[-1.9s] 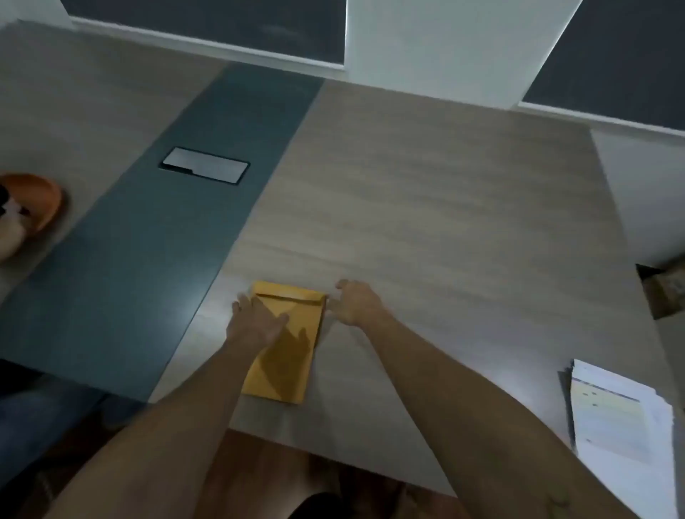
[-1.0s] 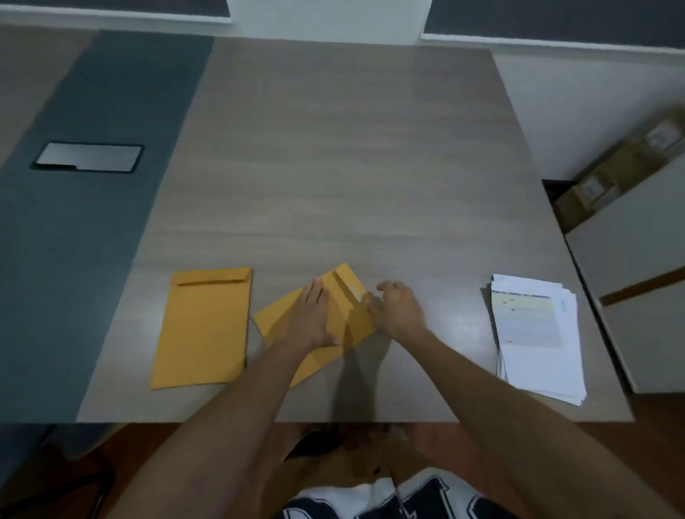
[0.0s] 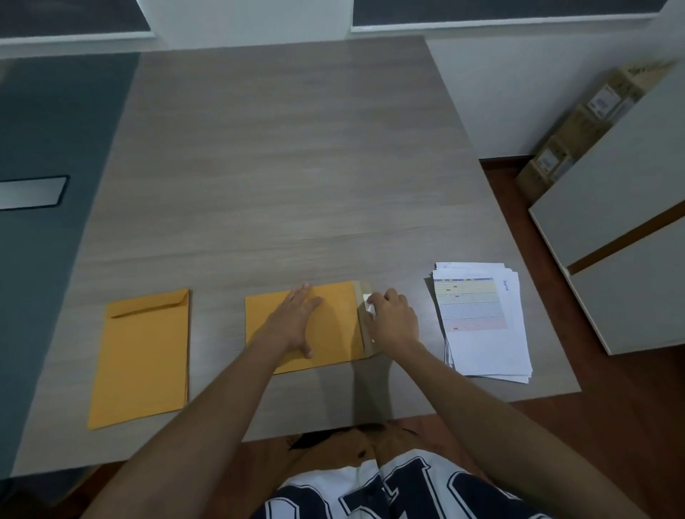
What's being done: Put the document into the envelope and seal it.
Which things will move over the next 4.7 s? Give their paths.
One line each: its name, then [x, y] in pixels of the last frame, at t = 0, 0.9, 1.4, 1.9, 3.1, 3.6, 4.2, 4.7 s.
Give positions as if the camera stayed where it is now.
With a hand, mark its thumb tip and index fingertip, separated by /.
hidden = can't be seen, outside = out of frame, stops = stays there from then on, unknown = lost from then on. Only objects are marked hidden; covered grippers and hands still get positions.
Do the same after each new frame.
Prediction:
sheaf of papers with colored table: [479, 322] [482, 321] [486, 322] [486, 303] [436, 272] [342, 311] [338, 307] [339, 305]
white adhesive backing strip: [368, 304] [376, 331] stops
left hand: [312, 355]/[319, 293] [464, 312]/[458, 271] [473, 301]/[474, 269] [466, 290]/[460, 282] [398, 264]/[396, 251] [309, 328]/[301, 312] [308, 331]/[302, 311] [307, 321]/[304, 308]
right hand: [365, 305]/[370, 298] [478, 341]/[502, 317] [481, 343]/[503, 324] [507, 311]/[535, 301] [460, 277]/[460, 273] [369, 315]/[372, 298] [360, 316]/[366, 298] [364, 312]/[375, 300]

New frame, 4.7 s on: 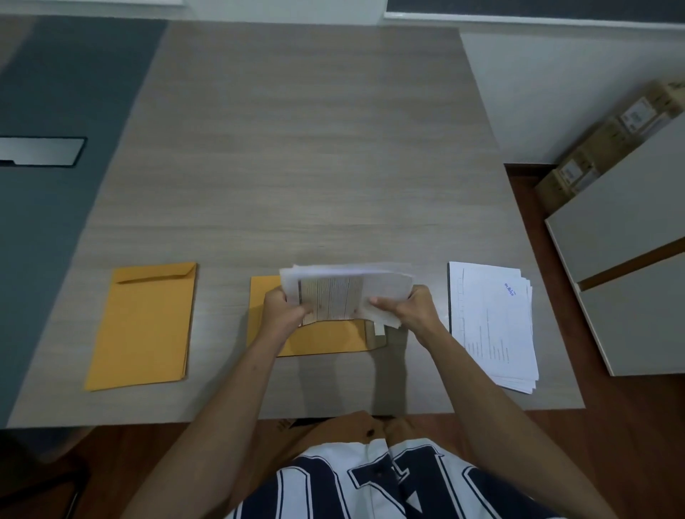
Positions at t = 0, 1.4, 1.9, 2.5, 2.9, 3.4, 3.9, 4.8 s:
yellow envelope: [312, 326] [306, 315] [304, 315] [311, 312] [311, 318] [317, 317] [309, 320] [309, 320]
sheaf of papers with colored table: [346, 294] [421, 308] [392, 310] [390, 309] [383, 310] hidden hidden hidden
left hand: [311, 307]/[309, 293] [366, 312]/[329, 283] [368, 316]/[330, 282] [347, 356]/[361, 268] [348, 358]/[359, 271] [358, 354]/[363, 266] [352, 350]/[349, 286] [357, 340]/[360, 280]
right hand: [370, 303]/[382, 293] [439, 316]/[448, 307] [396, 321]/[400, 309] [396, 301]/[396, 296] [398, 301]/[395, 301] [374, 305]/[368, 305] [378, 308]/[381, 303] [375, 293]/[378, 291]

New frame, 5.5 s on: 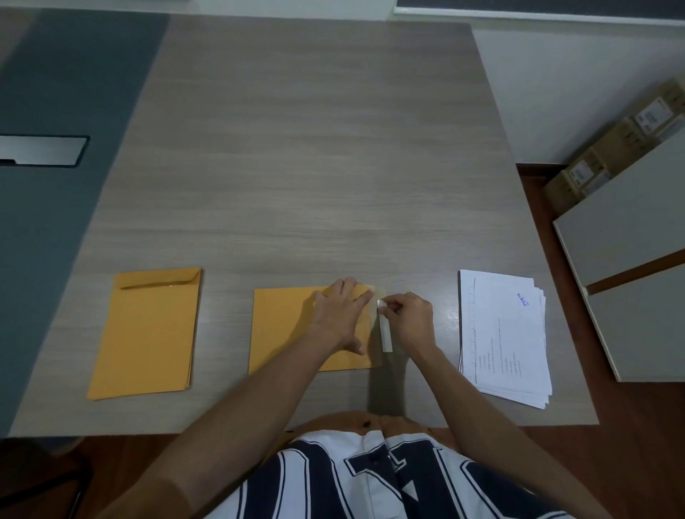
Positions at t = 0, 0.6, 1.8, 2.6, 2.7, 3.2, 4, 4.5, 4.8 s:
yellow envelope: [315, 329] [315, 328] [315, 329] [313, 311] [314, 310] [314, 309] [340, 337] [332, 338] [334, 340]
white adhesive backing strip: [384, 326] [384, 326] [384, 326] [403, 262] [408, 250] [416, 242] stops
left hand: [365, 349]/[368, 288] [365, 349]/[368, 289] [365, 349]/[368, 289] [365, 313]/[343, 266] [364, 308]/[341, 263] [366, 302]/[338, 262] [343, 311]/[331, 264] [328, 307]/[329, 275] [330, 312]/[327, 275]
right hand: [382, 308]/[385, 299] [383, 307]/[386, 301] [384, 299]/[386, 301] [429, 259]/[426, 251] [433, 250]/[432, 244] [436, 243]/[443, 237] [370, 297]/[371, 267] [346, 306]/[349, 295] [381, 314]/[379, 306]

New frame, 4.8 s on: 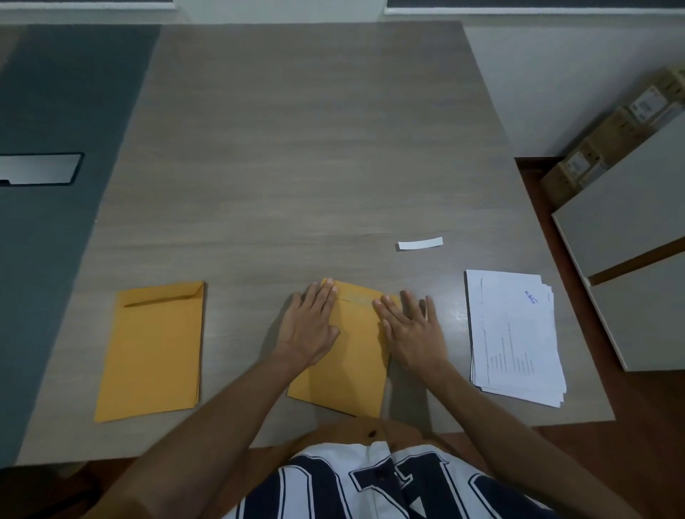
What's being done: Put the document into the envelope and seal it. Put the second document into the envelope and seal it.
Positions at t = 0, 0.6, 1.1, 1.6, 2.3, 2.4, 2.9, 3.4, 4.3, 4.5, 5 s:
yellow envelope: [342, 348] [350, 348] [346, 348] [346, 347] [348, 324] [346, 311] [344, 243] [345, 218] stops
yellow envelope: [153, 350] [153, 350] [153, 350] [153, 350] [153, 350] [153, 350] [153, 350] [153, 350] [153, 350] [159, 346] [254, 328]
left hand: [338, 320]/[332, 282] [368, 327]/[366, 296] [334, 321]/[324, 286] [351, 322]/[350, 293] [337, 358]/[319, 278] [336, 343]/[316, 267] [336, 270]/[315, 206] [336, 244]/[317, 184] [268, 288]/[248, 268] [210, 326]/[179, 322] [271, 353]/[261, 324]
right hand: [389, 319]/[386, 311] [398, 324]/[394, 307] [383, 329]/[390, 300] [372, 349]/[390, 299] [373, 349]/[382, 271] [370, 335]/[379, 258] [368, 264]/[373, 199] [367, 237]/[370, 178] [320, 269]/[319, 255] [300, 296]/[299, 279] [328, 321]/[339, 305]

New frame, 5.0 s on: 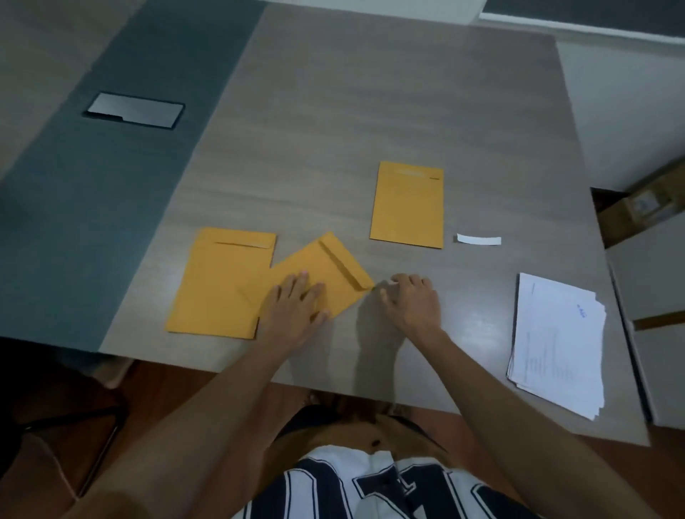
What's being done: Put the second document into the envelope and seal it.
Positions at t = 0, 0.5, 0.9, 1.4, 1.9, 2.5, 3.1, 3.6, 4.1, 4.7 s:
yellow envelope: [307, 287] [363, 307] [368, 304] [371, 304] [380, 302] stops
sheaf of papers with blue handwriting: [558, 342] [558, 342] [558, 342] [558, 342] [567, 341] [573, 348] [584, 331] [539, 291] [451, 282] [431, 302]
left hand: [326, 308]/[319, 282] [376, 338]/[379, 310] [378, 334]/[378, 310] [439, 309]/[440, 296] [545, 327]/[539, 283] [563, 320]/[564, 291] [562, 312]/[551, 299] [501, 276]/[487, 264] [409, 288]/[401, 270] [396, 319]/[394, 296]
right hand: [383, 290]/[394, 279] [417, 305]/[432, 289] [434, 313]/[436, 307] [487, 312]/[493, 302] [558, 366]/[585, 348] [561, 368]/[587, 354] [593, 350]/[625, 343] [573, 303]/[568, 293] [481, 283]/[482, 273] [448, 316]/[451, 298]

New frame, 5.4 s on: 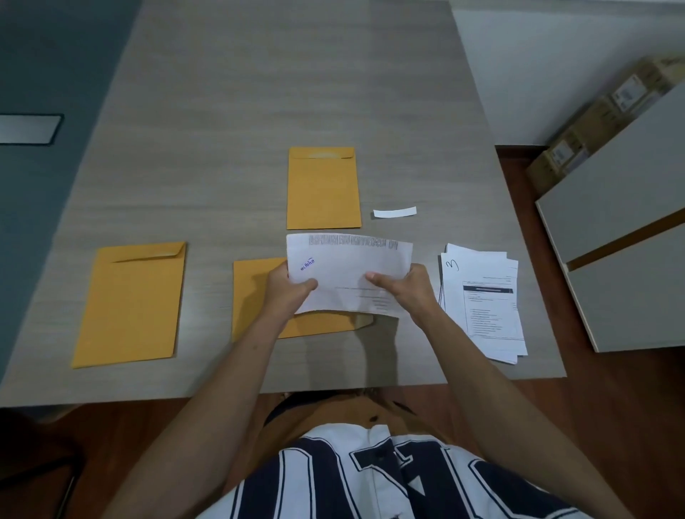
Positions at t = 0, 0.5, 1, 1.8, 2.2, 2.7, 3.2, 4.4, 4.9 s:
sheaf of papers with blue handwriting: [348, 274] [420, 265] [416, 267] [405, 289] [380, 288] [378, 283] [370, 288] hidden hidden
left hand: [313, 283]/[310, 267] [361, 298]/[326, 271] [358, 296]/[322, 265] [358, 293]/[318, 260] [359, 296]/[321, 259] [335, 330]/[347, 246] [335, 332]/[342, 249] [349, 338]/[354, 250] [346, 329]/[342, 273]
right hand: [367, 275]/[376, 267] [435, 268]/[449, 269] [431, 267]/[444, 269] [410, 288]/[420, 283] [373, 287]/[381, 278] [388, 280]/[388, 272] [376, 286]/[376, 276] [363, 287]/[358, 285] [367, 291]/[368, 285]

